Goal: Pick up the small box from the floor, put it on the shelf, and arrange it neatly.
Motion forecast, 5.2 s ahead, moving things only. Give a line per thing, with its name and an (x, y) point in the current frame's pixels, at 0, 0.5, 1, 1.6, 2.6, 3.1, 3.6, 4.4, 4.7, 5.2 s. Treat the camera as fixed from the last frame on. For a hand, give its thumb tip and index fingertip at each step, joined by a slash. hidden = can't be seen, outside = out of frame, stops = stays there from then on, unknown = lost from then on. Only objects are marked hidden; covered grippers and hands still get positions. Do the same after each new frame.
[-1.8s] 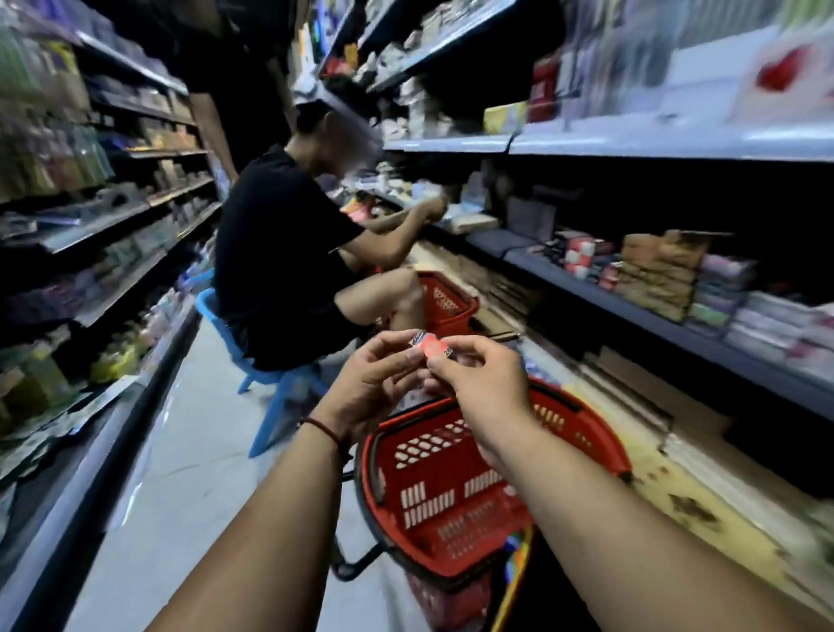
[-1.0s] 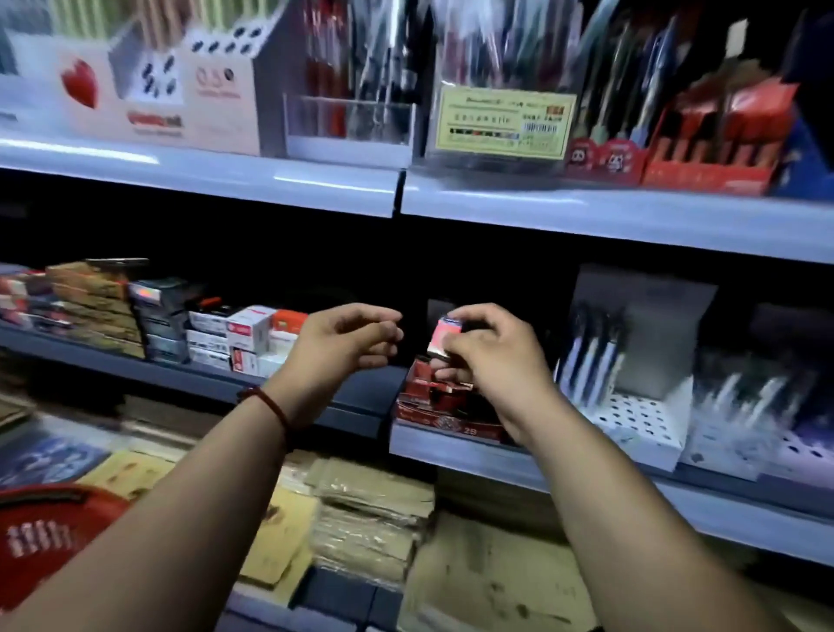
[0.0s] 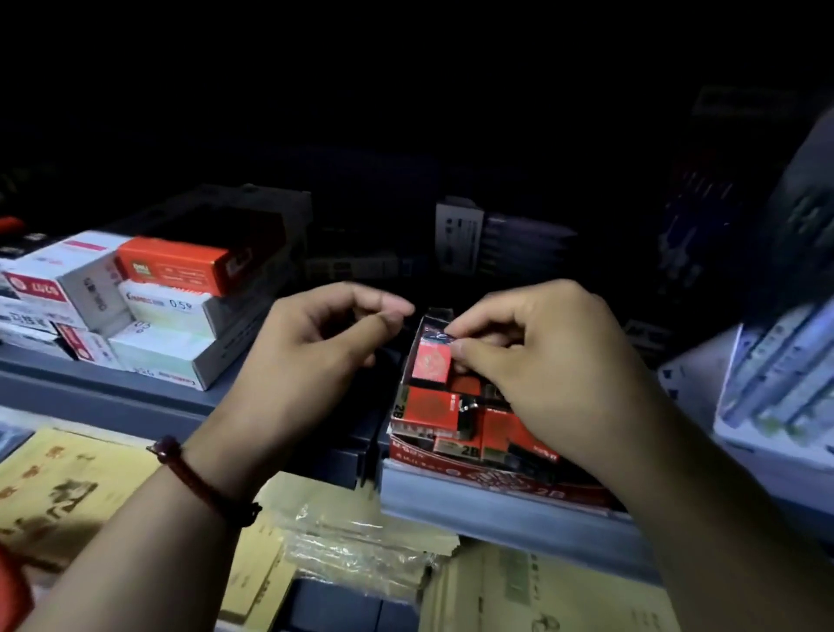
small red and black eraser box: (433, 356) (431, 361) (433, 353) (435, 344) (440, 336) stops
small red and black eraser box: (437, 409) (437, 409) (425, 334) (466, 364) (520, 366) (520, 366) (520, 366) (520, 366) (520, 366) hidden
small red and black eraser box: (532, 443) (532, 443) (532, 443) (532, 443) (532, 443) (600, 435) (598, 428) (490, 410) (490, 410) (485, 400)
small red and black eraser box: hidden hidden hidden hidden (530, 443) (535, 447) (514, 421) (443, 400) (443, 400) (435, 392)
red 2B eraser display carton: (489, 443) (489, 443) (489, 443) (489, 443) (525, 452) (534, 452) (532, 454) (501, 436) stops
left hand: (394, 312)/(408, 312) (414, 437)/(432, 383) (437, 373)/(422, 330) (398, 356)/(441, 370) (494, 382)/(504, 380) (526, 381)/(545, 380) (542, 473)/(515, 399) (461, 477)/(442, 382) (474, 499)/(446, 379) (463, 456)/(457, 372)
right hand: (451, 339)/(444, 338) (448, 334)/(433, 339) (449, 335)/(446, 327) (481, 335)/(487, 348) (631, 374)/(580, 355) (620, 367)/(568, 375) (567, 441)/(575, 384) (566, 499)/(565, 403) (571, 503)/(561, 425) (501, 417)/(503, 383)

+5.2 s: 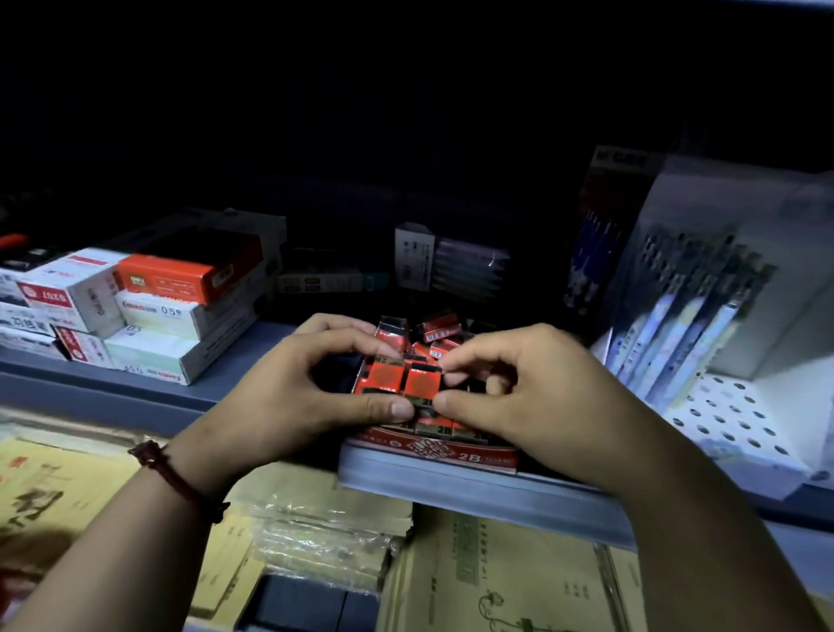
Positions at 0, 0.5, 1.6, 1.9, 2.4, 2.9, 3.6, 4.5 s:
small red and black eraser box: (422, 384) (412, 355) (408, 364) (408, 364) (408, 364) (408, 364) (408, 364) hidden
small red and black eraser box: (383, 379) (378, 351) (384, 352) (386, 352) (385, 354) (393, 350) (384, 351) hidden
small red and black eraser box: hidden hidden (440, 365) (452, 340) (448, 359) (444, 376) (441, 376) (448, 347)
left hand: (401, 425)/(403, 365) (397, 376)/(401, 343) (393, 328)/(401, 341) (379, 341)/(394, 324) (386, 338)/(391, 311) (387, 327)/(394, 327) (367, 316)/(376, 310) (460, 382)/(426, 343)
right hand: (433, 397)/(438, 373) (450, 362)/(404, 352) (444, 365)/(445, 362) (474, 316)/(464, 322) (404, 326)/(395, 349) (460, 368)/(439, 363) (459, 368)/(443, 373) (460, 333)/(466, 312)

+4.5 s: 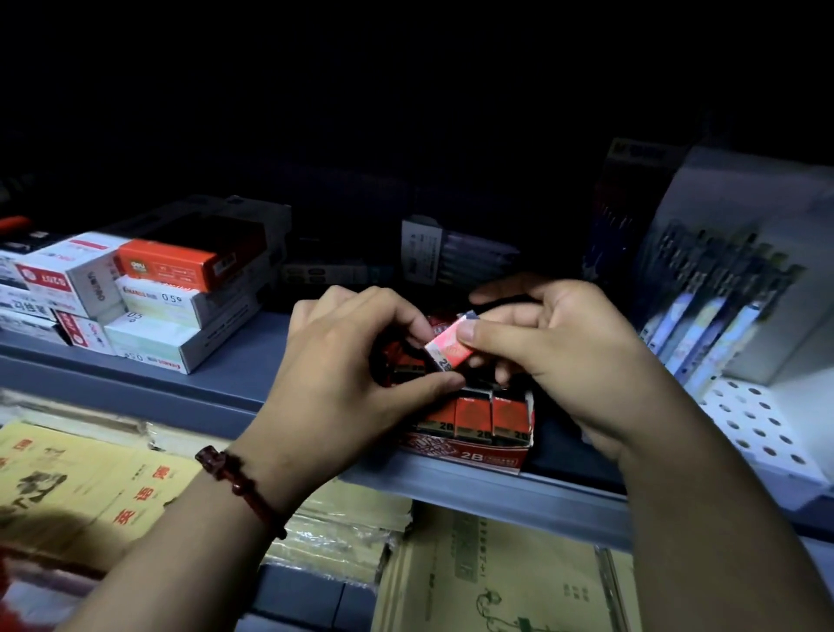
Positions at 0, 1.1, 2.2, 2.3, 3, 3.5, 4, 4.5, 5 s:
small red and black eraser box: (452, 343) (440, 376) stops
small red and black eraser box: hidden hidden (456, 347) (451, 345) (472, 323) (462, 365) (462, 370) (465, 371) (451, 375)
left hand: (464, 380)/(430, 339) (367, 358)/(407, 330) (373, 368)/(393, 346) (382, 365)/(395, 349) (393, 366)/(397, 323) (396, 355)/(405, 328) (419, 355)/(426, 336) (411, 351)/(421, 341) (375, 368)/(406, 325)
right hand: (465, 329)/(472, 308) (445, 368)/(451, 380) (493, 363)/(435, 363) (476, 353)/(432, 356) (470, 323)/(477, 312) (468, 355)/(443, 344) (471, 352)/(442, 342) (476, 363)/(454, 345) (475, 362)/(439, 355)

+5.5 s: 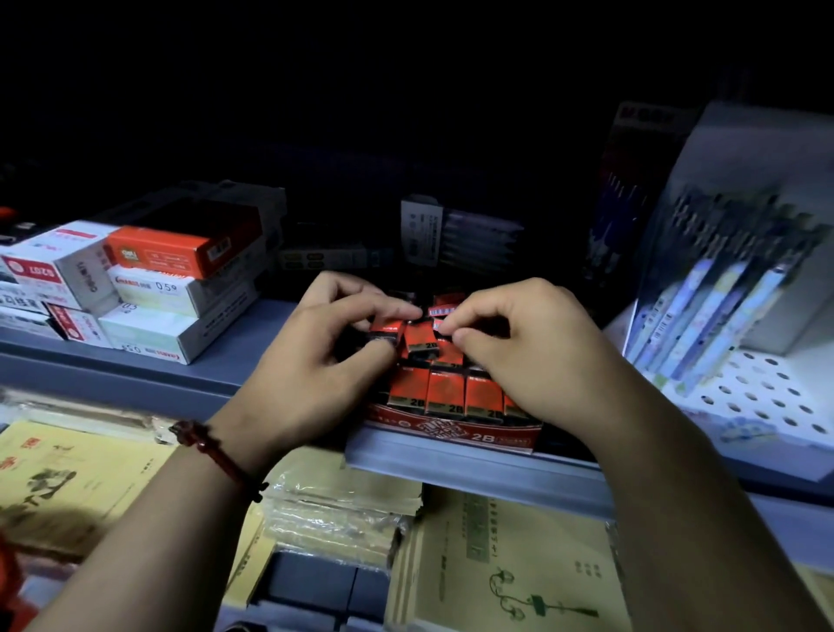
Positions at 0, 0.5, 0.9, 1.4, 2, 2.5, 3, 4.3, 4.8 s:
small red and black eraser box: (420, 337) (424, 339) (492, 289) (501, 319) (488, 359) hidden hidden hidden hidden
small red and black eraser box: hidden hidden hidden hidden hidden hidden hidden (520, 350) (483, 333)
left hand: (394, 343)/(427, 316) (375, 341)/(392, 306) (387, 328)/(394, 304) (455, 351)/(477, 320) (479, 359)/(494, 346) (507, 375)/(508, 369) (513, 377)/(500, 384) (506, 378)/(501, 338) (494, 372)/(487, 319)
right hand: (458, 326)/(442, 333) (419, 345)/(448, 352) (504, 294)/(492, 305) (507, 322)/(506, 309) (504, 334)/(469, 336) (512, 352)/(521, 343) (503, 333)/(527, 329) (533, 340)/(507, 329) (482, 305)/(497, 307)

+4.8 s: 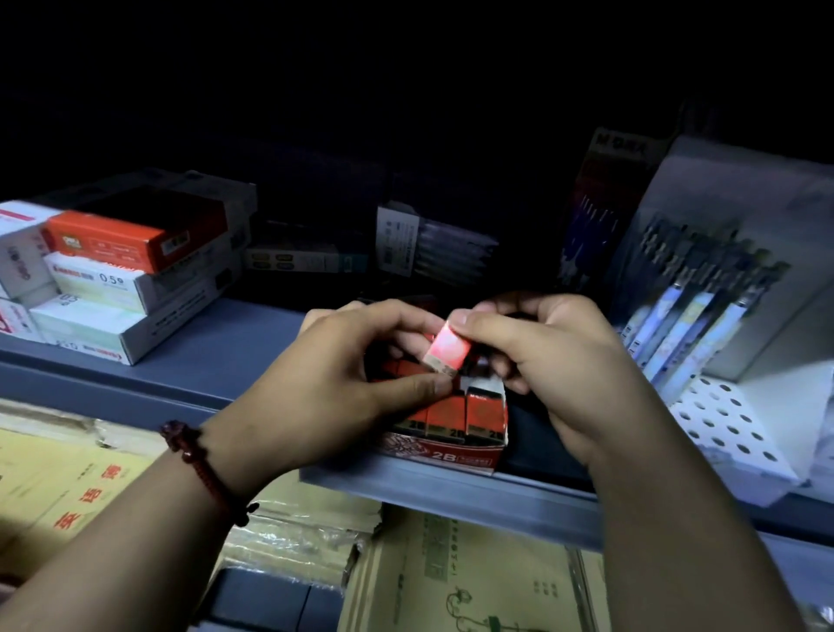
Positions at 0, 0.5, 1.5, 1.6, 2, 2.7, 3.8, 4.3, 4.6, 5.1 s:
small red and black eraser box: (448, 348) (468, 335) (457, 375) (456, 377) (454, 376) (447, 373) stops
small red and black eraser box: hidden hidden hidden hidden hidden (476, 341) (465, 350) (447, 368) (475, 378) (475, 378)
left hand: (459, 389)/(455, 333) (452, 390)/(451, 325) (454, 377)/(449, 355) (452, 380)/(452, 355) (459, 385)/(455, 356) (456, 380)/(459, 333) (443, 378)/(436, 301) (447, 373)/(449, 347) (447, 365)/(447, 374) (416, 357)/(419, 296)
right hand: (451, 318)/(466, 321) (488, 320)/(488, 310) (475, 351)/(484, 374) (462, 349)/(484, 377) (462, 360)/(471, 380) (454, 334)/(466, 320) (482, 332)/(483, 335) (460, 358)/(447, 373) (466, 331)/(464, 318) (444, 346)/(452, 295)

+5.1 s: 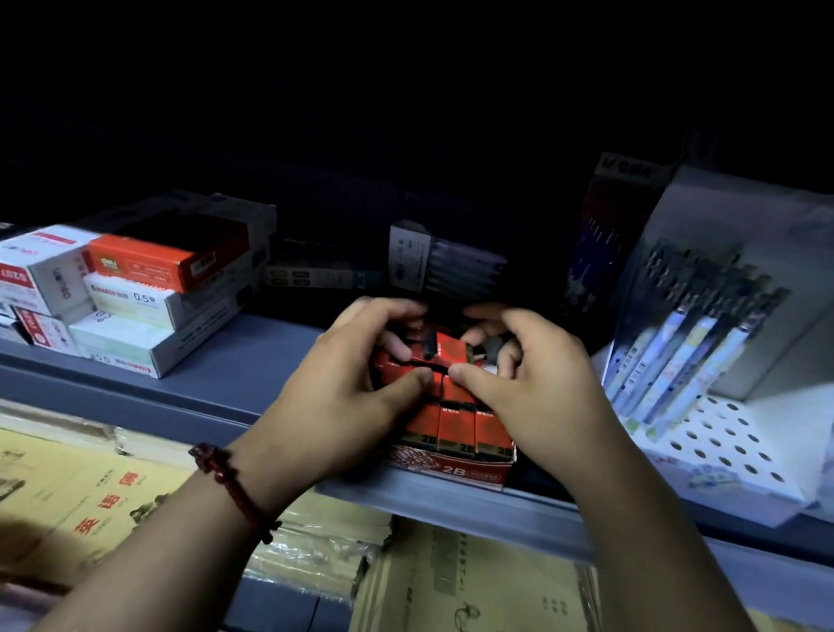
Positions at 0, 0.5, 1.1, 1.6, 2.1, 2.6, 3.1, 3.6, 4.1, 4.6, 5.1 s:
small red and black eraser box: (451, 349) (449, 352) (493, 335) (493, 379) (486, 392) hidden hidden hidden hidden (483, 385) (493, 390)
left hand: (427, 373)/(431, 315) (436, 375)/(444, 326) (402, 378)/(441, 324) (369, 342)/(388, 321) (368, 358)/(371, 339) (333, 339)/(360, 346) (341, 353)/(392, 366) (350, 344)/(384, 352) (347, 347)/(382, 350) (363, 321)/(365, 309) (382, 338)/(377, 321)
right hand: (455, 362)/(463, 313) (440, 380)/(444, 329) (490, 321)/(495, 325) (499, 354)/(489, 357) (480, 356)/(472, 348) (414, 356)/(390, 333) (395, 366)/(406, 336) (438, 371)/(410, 357) (410, 370)/(431, 363) (493, 351)/(478, 358) (501, 358)/(478, 353)

